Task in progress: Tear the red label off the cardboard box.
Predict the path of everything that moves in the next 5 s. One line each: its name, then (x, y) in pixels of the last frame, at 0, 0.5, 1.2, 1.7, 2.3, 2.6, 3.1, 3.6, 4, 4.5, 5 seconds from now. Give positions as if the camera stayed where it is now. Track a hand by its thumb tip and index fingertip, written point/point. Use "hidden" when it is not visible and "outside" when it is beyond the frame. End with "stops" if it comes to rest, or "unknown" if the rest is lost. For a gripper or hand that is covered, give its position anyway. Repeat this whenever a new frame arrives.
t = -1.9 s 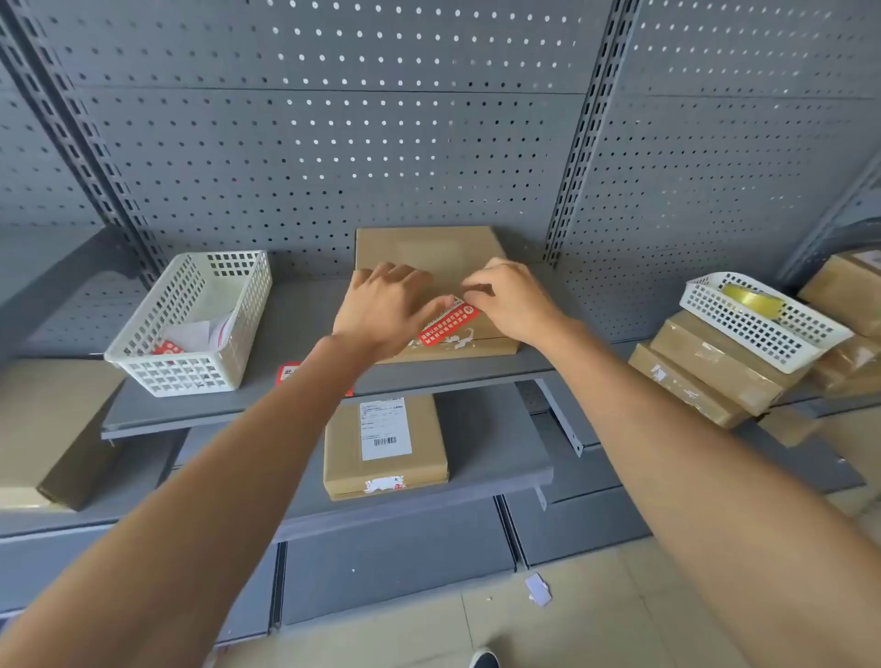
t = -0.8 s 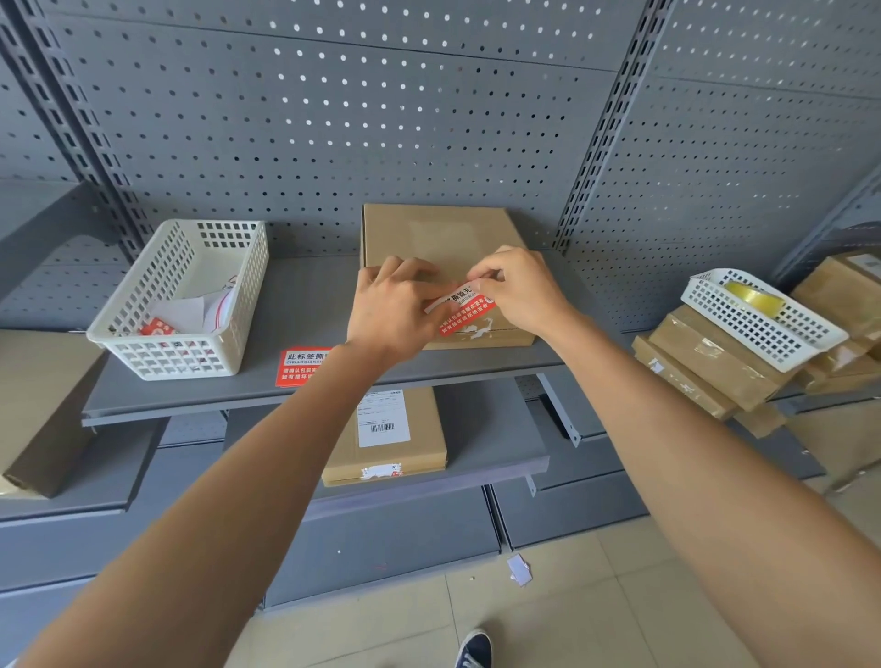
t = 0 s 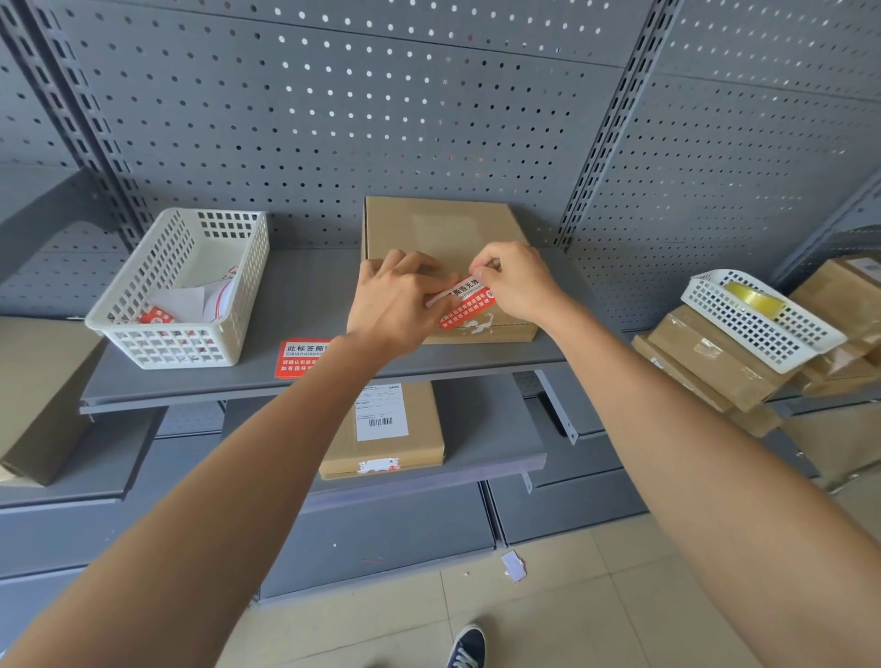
left hand: (457, 293)/(456, 277) (456, 294)/(455, 276) (455, 296)/(454, 277) (457, 295)/(455, 275) (457, 296)/(454, 277) (457, 295)/(456, 276) (462, 294)/(458, 276) (457, 282)/(454, 289) (458, 279)/(452, 287) (459, 293)/(448, 292) (457, 292)/(448, 294)
right hand: (479, 268)/(469, 275) (484, 266)/(478, 280) (489, 277)/(477, 263) (481, 261)/(474, 260) (475, 274)/(473, 277) (480, 266)/(474, 278) (485, 260)/(480, 270) (486, 257)/(482, 261) (489, 294)/(491, 291) (490, 292)/(492, 296) (487, 296)/(488, 298)

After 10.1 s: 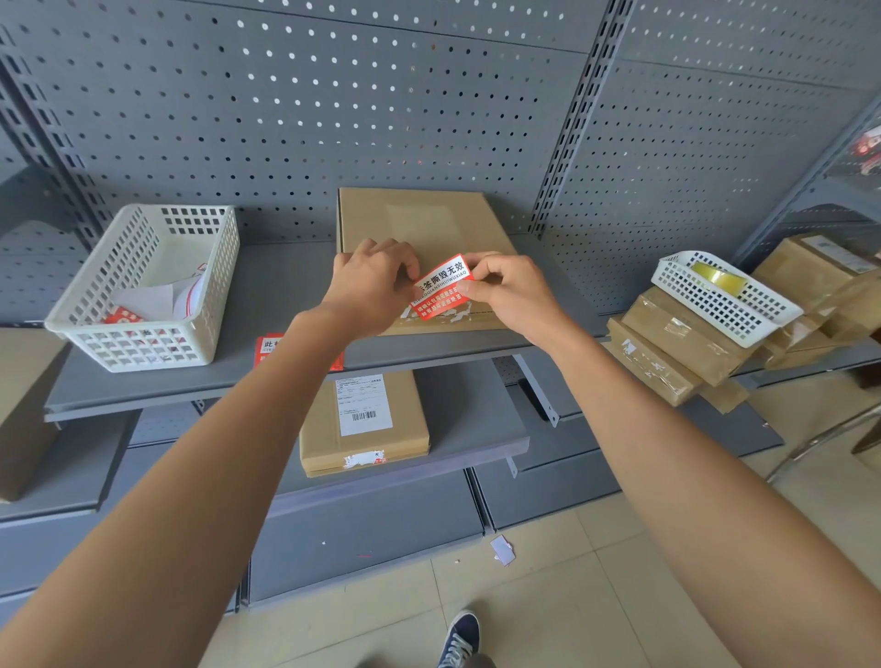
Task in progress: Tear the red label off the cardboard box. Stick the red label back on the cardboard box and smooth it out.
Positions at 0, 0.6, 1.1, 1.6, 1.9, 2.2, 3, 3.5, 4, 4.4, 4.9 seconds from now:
red and white label: (440, 289) (443, 289) (455, 281) (453, 264) (459, 242) (471, 212) (465, 284) (452, 323) (451, 321) (467, 272) (478, 260)
flat brown cardboard box: (420, 256) (420, 256) (420, 256) (420, 256) (420, 256) (420, 256) (420, 256) (420, 256) (420, 256) (427, 244) (433, 239)
left hand: (418, 282)/(414, 275) (417, 283)/(413, 276) (420, 283)/(413, 278) (421, 260)/(415, 270) (430, 235)/(420, 249) (434, 202)/(427, 207) (432, 275)/(435, 290) (423, 316)/(417, 315) (429, 316)/(421, 316) (444, 263)/(447, 264) (454, 250)/(461, 266)
right hand: (461, 289)/(470, 296) (462, 286)/(467, 294) (473, 273)/(477, 285) (477, 267)/(475, 272) (490, 245)/(483, 249) (507, 222)/(497, 225) (499, 289)/(498, 288) (480, 329)/(483, 330) (473, 327)/(473, 323) (484, 280)/(487, 280) (502, 258)/(504, 263)

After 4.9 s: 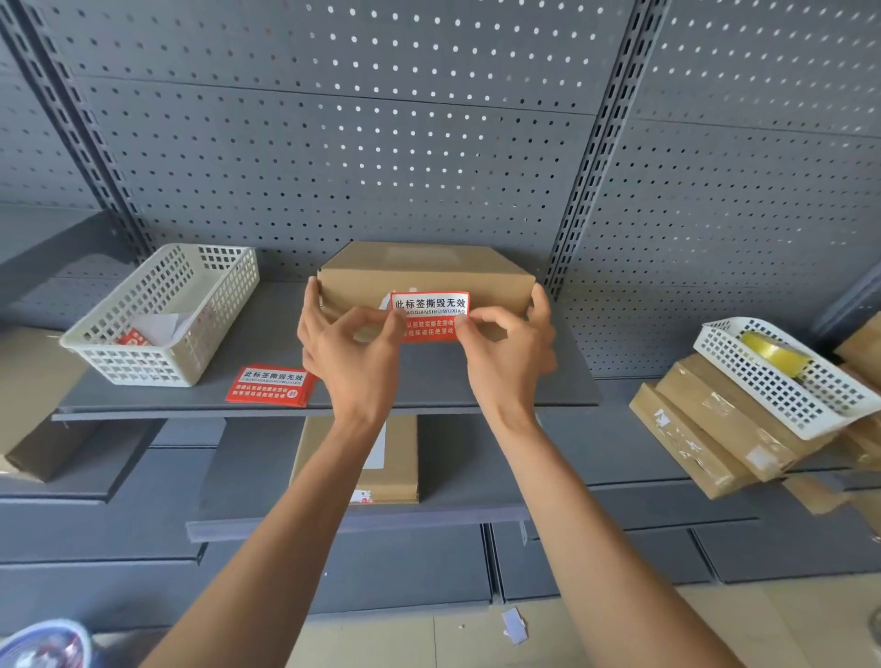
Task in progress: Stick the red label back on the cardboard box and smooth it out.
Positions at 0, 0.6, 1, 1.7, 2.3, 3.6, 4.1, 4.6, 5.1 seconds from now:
red and white label: (428, 317) (425, 312) (422, 312) (421, 318) (421, 320) (417, 314) (422, 311) (426, 312) (420, 301)
left hand: (402, 306)/(404, 321) (400, 305)/(400, 329) (397, 301)/(398, 322) (399, 303)/(398, 324) (400, 304)/(397, 324) (412, 293)/(362, 281) (416, 284)/(367, 281) (392, 282)/(371, 285) (391, 281)/(375, 280)
right hand: (458, 315)/(458, 321) (456, 306)/(457, 312) (452, 312)/(452, 314) (449, 318)/(448, 321) (448, 319)/(448, 324) (441, 291)/(512, 274) (427, 285)/(508, 268) (464, 285)/(509, 272) (449, 281)/(510, 256)

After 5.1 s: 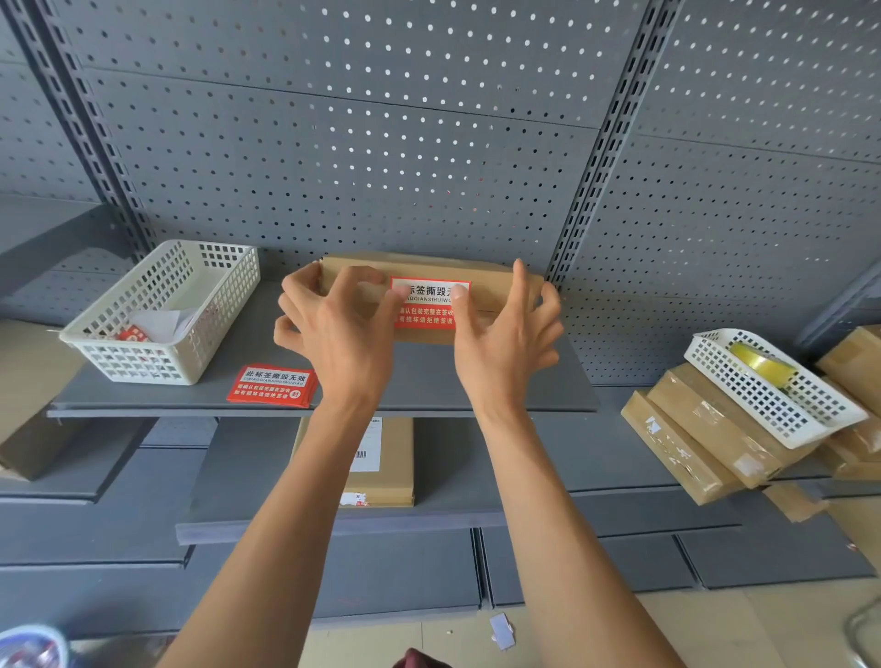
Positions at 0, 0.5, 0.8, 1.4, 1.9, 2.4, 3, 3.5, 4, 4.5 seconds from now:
red and white label: (429, 304) (425, 291) (421, 293) (416, 285) (420, 280) (413, 281) (405, 297) (394, 315) (386, 332) (376, 359)
flat brown cardboard box: (428, 295) (425, 290) (421, 292) (416, 283) (419, 279) (412, 282) (402, 297) (391, 314) (382, 329) (372, 341)
left hand: (401, 284)/(385, 283) (408, 283)/(381, 269) (392, 282)/(375, 270) (410, 284)/(374, 261) (395, 288)/(377, 250) (411, 291)/(372, 261) (369, 310)/(360, 276) (356, 304)/(352, 298) (317, 321)/(303, 309) (341, 321)/(277, 319)
right hand: (459, 286)/(518, 263) (446, 281)/(516, 248) (456, 292)/(510, 250) (458, 285)/(508, 244) (447, 294)/(511, 243) (414, 294)/(503, 238) (443, 315)/(500, 263) (433, 310)/(485, 280) (453, 315)/(486, 296) (421, 324)/(472, 323)

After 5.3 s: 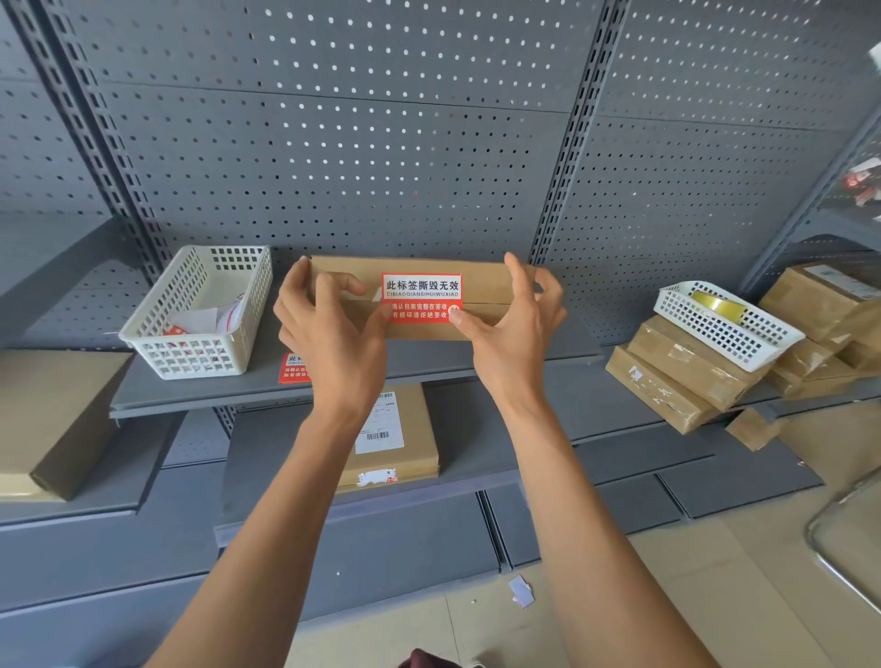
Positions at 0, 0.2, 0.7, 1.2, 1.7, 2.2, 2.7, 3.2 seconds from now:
red and white label: (421, 299) (423, 298) (432, 303) (439, 302) (439, 310) (444, 308) (451, 327) (466, 334)
flat brown cardboard box: (420, 299) (422, 297) (430, 302) (436, 300) (438, 305) (438, 297) (442, 289) (458, 287)
left hand: (387, 308)/(359, 295) (383, 320)/(364, 297) (410, 321)/(361, 297) (401, 307)/(362, 295) (411, 302)/(367, 305) (382, 304)/(365, 304) (423, 321)/(378, 318) (434, 344)/(388, 329)
right hand: (453, 311)/(510, 256) (458, 320)/(512, 257) (438, 316)/(517, 261) (488, 310)/(525, 265) (470, 300)/(521, 269) (508, 303)/(522, 270) (504, 326)/(520, 292) (515, 335)/(525, 304)

